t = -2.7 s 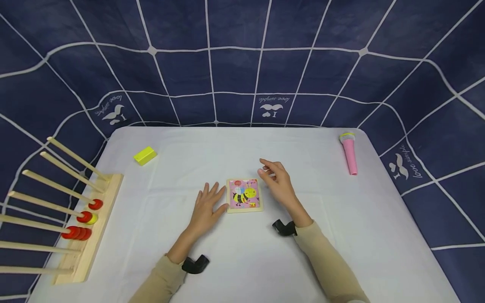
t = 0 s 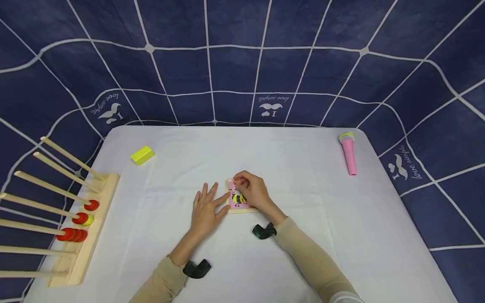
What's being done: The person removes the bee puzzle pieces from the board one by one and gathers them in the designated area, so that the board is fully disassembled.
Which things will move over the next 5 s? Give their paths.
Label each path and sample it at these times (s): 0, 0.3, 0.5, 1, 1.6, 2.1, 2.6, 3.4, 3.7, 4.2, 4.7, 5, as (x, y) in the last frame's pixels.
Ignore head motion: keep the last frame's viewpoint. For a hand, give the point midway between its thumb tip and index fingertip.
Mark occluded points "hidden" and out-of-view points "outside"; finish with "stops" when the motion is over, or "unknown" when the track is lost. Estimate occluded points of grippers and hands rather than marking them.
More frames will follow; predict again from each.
pink corner puzzle piece with red patch: (232, 183) (243, 175) (260, 168) (280, 168) (273, 176) stops
right hand: (232, 183) (244, 174) (261, 166) (283, 168) (276, 175) (275, 175) (277, 172) (279, 170) (281, 165) (253, 169) (243, 178) (242, 181)

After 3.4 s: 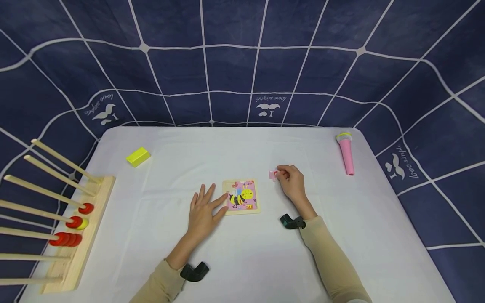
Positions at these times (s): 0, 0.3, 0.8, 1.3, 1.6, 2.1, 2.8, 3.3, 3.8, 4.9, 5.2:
pink edge puzzle piece with wing tip: (239, 185) (239, 185) (239, 185) (239, 185) (239, 185) (240, 184) (240, 184) (240, 185) (240, 185) (285, 169) (284, 172)
right hand: (277, 171) (278, 166) (250, 170) (241, 179) (239, 182) (239, 185) (239, 187) (239, 186) (240, 185) (288, 167) (288, 170)

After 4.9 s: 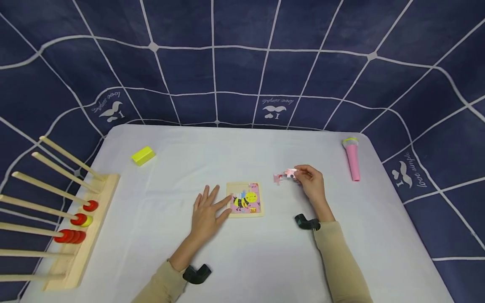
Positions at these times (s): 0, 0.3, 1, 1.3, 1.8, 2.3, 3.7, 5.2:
right hand: (294, 171) (293, 173) (293, 174) (292, 174) (293, 174) (292, 175) (286, 170) (252, 187)

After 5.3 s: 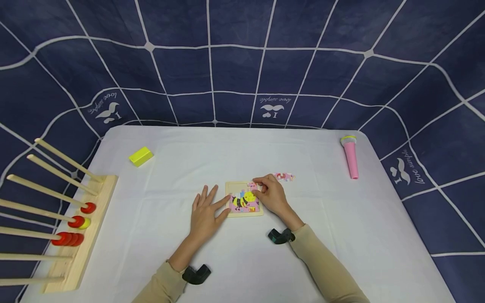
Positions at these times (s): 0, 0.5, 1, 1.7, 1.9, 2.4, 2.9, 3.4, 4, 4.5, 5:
pink corner puzzle piece with yellow tab: (252, 186) (253, 186) (254, 187) (254, 184) (257, 182) (300, 168) (303, 174) (301, 176) stops
right hand: (250, 187) (250, 188) (250, 188) (253, 184) (258, 181) (302, 166) (306, 171) (303, 174) stops

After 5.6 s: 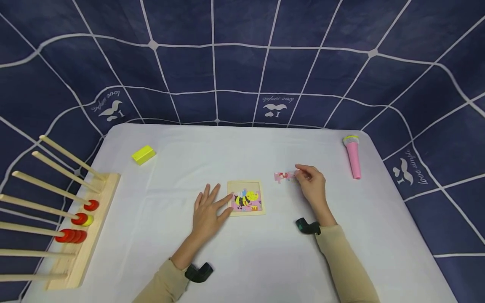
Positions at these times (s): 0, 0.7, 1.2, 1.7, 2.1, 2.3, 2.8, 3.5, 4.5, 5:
puzzle piece with striped bee tail: (236, 199) (236, 199) (236, 199) (236, 199) (237, 198) (237, 198) (237, 198) (237, 198) (238, 195) (267, 185)
right hand: (295, 170) (240, 189) (236, 196) (236, 198) (236, 198) (235, 199) (236, 199) (237, 195) (239, 192) (268, 182)

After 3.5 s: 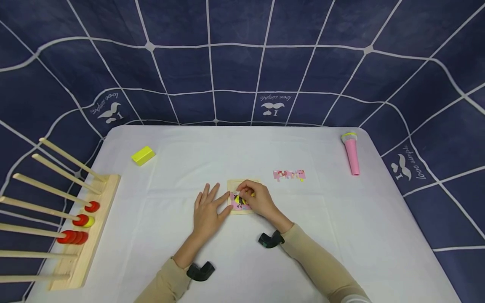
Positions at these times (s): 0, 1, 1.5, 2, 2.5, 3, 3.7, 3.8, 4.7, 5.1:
puzzle piece with striped bee tail: (236, 197) (237, 193) (266, 183) (280, 180) (280, 183) stops
right hand: (236, 194) (238, 190) (266, 180) (283, 177) (282, 182) (282, 183) (282, 183) (282, 183) (285, 179) (272, 179)

